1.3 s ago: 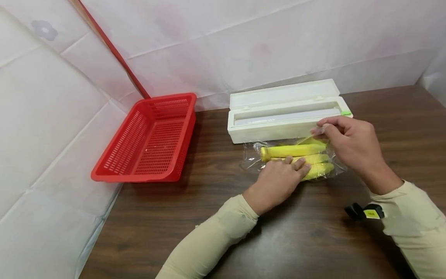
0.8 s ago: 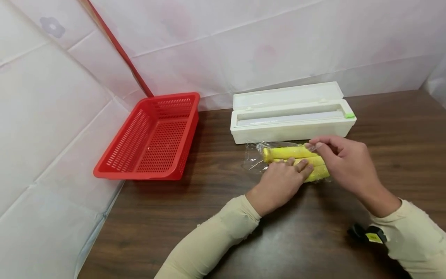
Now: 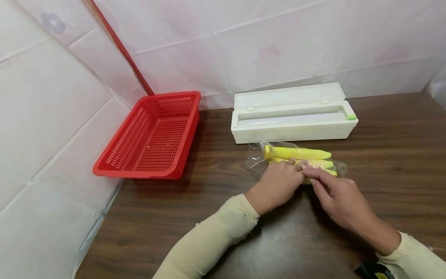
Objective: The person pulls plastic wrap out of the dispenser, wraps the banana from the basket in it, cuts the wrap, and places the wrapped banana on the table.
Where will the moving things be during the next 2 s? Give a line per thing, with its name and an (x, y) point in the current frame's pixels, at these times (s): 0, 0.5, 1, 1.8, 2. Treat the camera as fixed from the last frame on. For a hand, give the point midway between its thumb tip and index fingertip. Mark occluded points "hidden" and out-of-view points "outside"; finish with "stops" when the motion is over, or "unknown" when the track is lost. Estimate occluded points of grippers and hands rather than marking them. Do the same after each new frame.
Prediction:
left hand: (297, 175) (291, 176) (299, 158) (265, 150) (264, 151)
right hand: (302, 177) (300, 191) (300, 193) (301, 192) (300, 188)

